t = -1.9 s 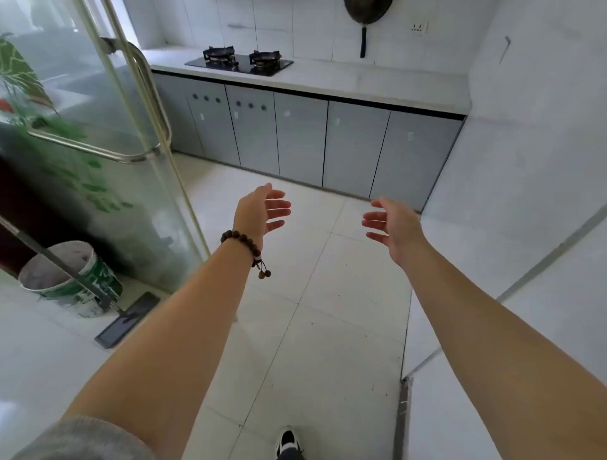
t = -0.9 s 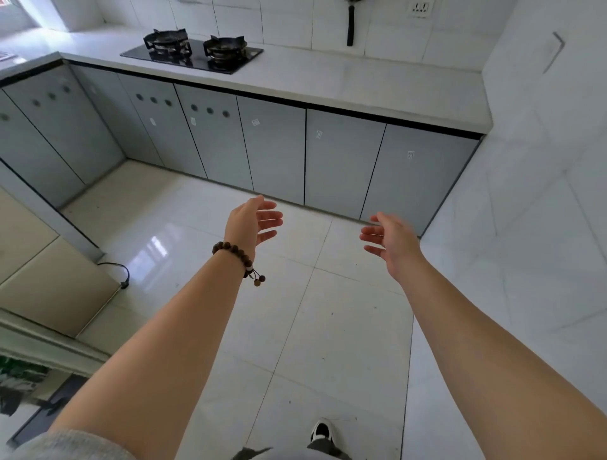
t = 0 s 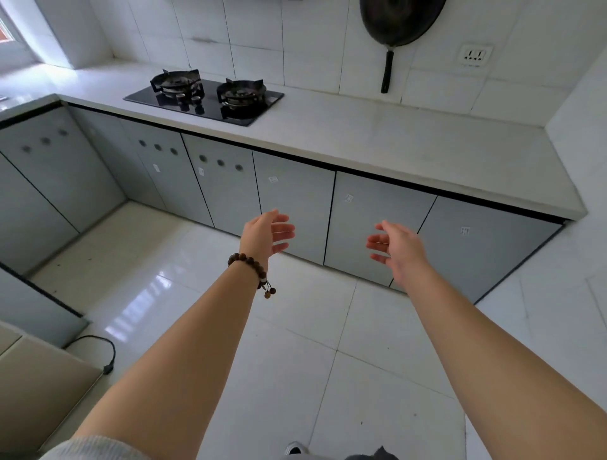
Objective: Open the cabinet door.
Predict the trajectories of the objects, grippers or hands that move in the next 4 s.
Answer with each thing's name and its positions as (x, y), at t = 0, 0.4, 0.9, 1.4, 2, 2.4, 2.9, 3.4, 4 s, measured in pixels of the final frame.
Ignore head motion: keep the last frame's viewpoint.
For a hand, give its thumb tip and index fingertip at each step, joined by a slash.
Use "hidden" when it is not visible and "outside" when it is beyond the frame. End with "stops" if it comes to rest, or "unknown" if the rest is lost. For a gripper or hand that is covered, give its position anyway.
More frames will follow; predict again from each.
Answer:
grey left-hinged cabinet door: (295, 209) (295, 209) (295, 209) (295, 209) (295, 209) (290, 204) (282, 201) (261, 208) (240, 206)
left hand: (275, 214)/(289, 222) (293, 177)/(303, 183) (319, 134)/(326, 139) (325, 130)/(331, 134) (324, 162)/(330, 166) (324, 159)/(329, 165) (306, 174)/(313, 179) (247, 187)/(258, 192) (197, 186)/(211, 189)
right hand: (383, 223)/(374, 229) (376, 188)/(369, 191) (380, 148)/(376, 150) (377, 141)/(374, 142) (374, 156)/(369, 156) (374, 157)/(369, 157) (355, 160)/(352, 159) (310, 163)/(308, 165) (280, 164)/(277, 166)

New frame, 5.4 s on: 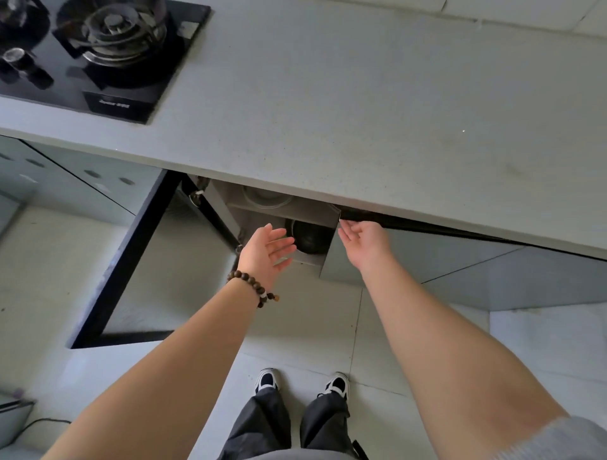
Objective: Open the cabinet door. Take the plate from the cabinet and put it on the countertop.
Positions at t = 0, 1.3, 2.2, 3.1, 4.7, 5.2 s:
grey right-hinged cabinet door: (413, 258) (458, 330) (455, 289) stops
white plate with pink flowers: (346, 201) (346, 201) (346, 201) (346, 201) (352, 194) (355, 191)
left hand: (271, 229)/(287, 234) (439, 344)/(447, 359) (346, 278)/(356, 281) (292, 231)/(302, 236) (324, 186)/(330, 185) (321, 183)/(324, 178)
right hand: (352, 240)/(346, 224) outside (474, 334)/(469, 319) (377, 259)/(375, 250) (371, 201)/(375, 191) (374, 198)/(379, 184)

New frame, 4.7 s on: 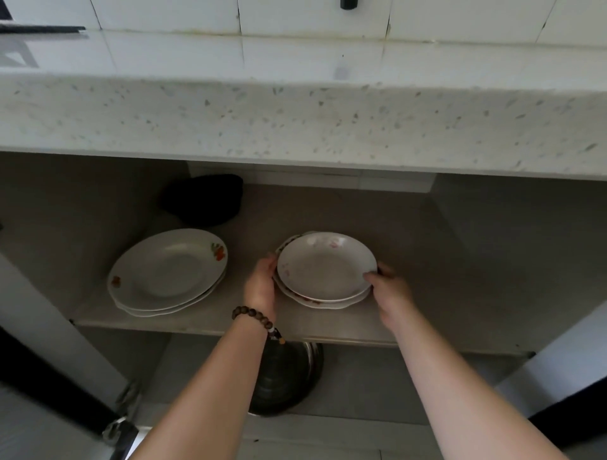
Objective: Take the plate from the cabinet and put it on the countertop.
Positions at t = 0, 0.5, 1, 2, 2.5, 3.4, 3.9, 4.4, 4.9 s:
white plate with pink flowers: (326, 265) (331, 248) (312, 284) hidden hidden hidden hidden hidden hidden
left hand: (273, 254)/(285, 255) (262, 241)/(271, 239) (232, 274)/(241, 264) unknown
right hand: (362, 276)/(363, 261) (369, 262)/(371, 236) (361, 295)/(363, 266) unknown

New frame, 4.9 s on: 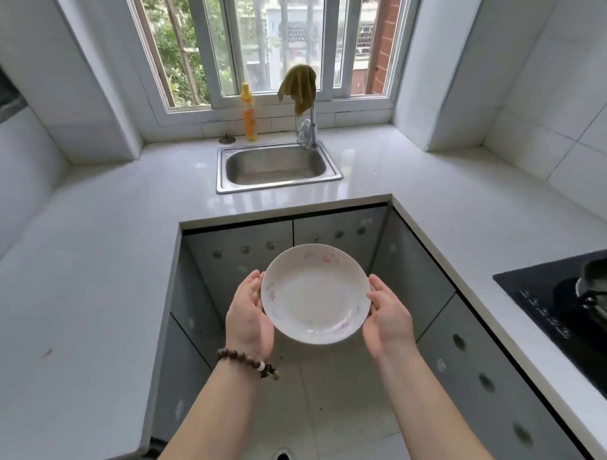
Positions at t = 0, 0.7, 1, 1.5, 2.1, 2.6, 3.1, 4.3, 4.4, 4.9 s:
white plate with pink flowers: (316, 293) (346, 197) (363, 171) (363, 162) (362, 167) (361, 169) (367, 169) (367, 169) hidden hidden
left hand: (260, 278)/(265, 270) (312, 174)/(313, 175) (336, 148)/(335, 149) (340, 142)/(337, 146) (340, 147)/(337, 154) (339, 149)/(337, 155) (348, 134)/(350, 133) (470, 210)/(476, 217) (485, 229)/(490, 239) (529, 450)/outside
right hand: (364, 295)/(367, 278) (380, 190)/(384, 184) (395, 162)/(397, 160) (389, 152)/(390, 151) (384, 155)/(386, 154) (384, 159)/(385, 159) (399, 145)/(397, 145) (493, 244)/(494, 242) (500, 273)/(502, 268) outside

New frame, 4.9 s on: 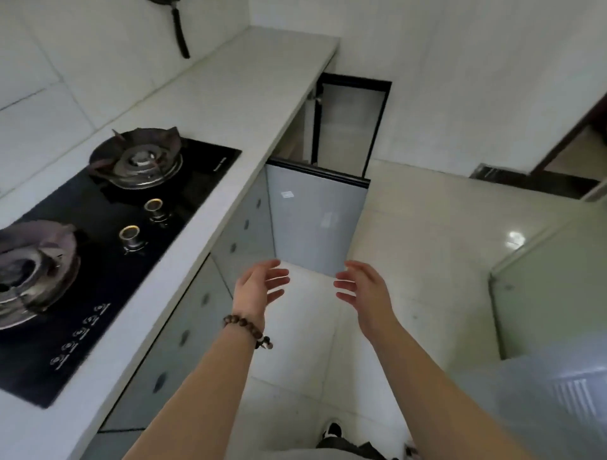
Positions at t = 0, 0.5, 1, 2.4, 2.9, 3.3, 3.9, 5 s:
left hand: (269, 268)/(281, 267) (397, 223)/(403, 225) (411, 166)/(415, 170) (372, 105)/(373, 105) (337, 91)/(335, 93) (326, 91)/(323, 92) (305, 126)/(303, 125) (261, 156)/(256, 159)
right hand: (349, 270)/(343, 265) (468, 254)/(461, 248) (467, 192)/(461, 189) (403, 95)/(401, 97) (353, 76)/(351, 77) (332, 76)/(331, 78) (312, 115)/(311, 114) (271, 139)/(266, 140)

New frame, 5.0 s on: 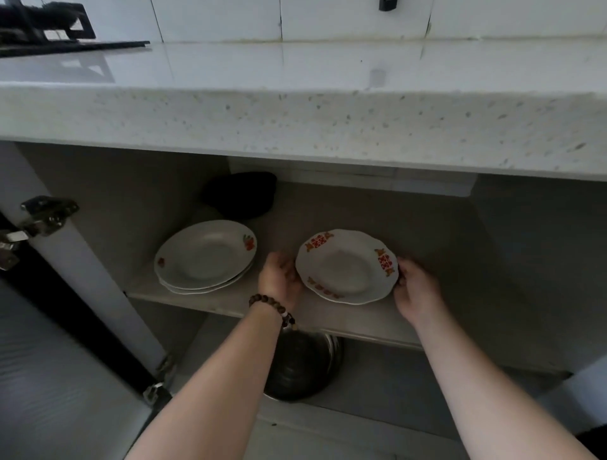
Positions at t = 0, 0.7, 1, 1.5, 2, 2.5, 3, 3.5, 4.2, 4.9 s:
scalloped plate with red and orange pattern: (346, 266) (339, 305) (314, 341) (227, 416) hidden hidden hidden hidden hidden hidden
left hand: (280, 250)/(292, 252) (265, 291)/(282, 287) (227, 339)/(244, 323) (89, 442)/(113, 400) unknown
right hand: (391, 268)/(389, 262) (399, 303)/(387, 290) (382, 340)/(372, 319) (324, 381)/(318, 343) unknown

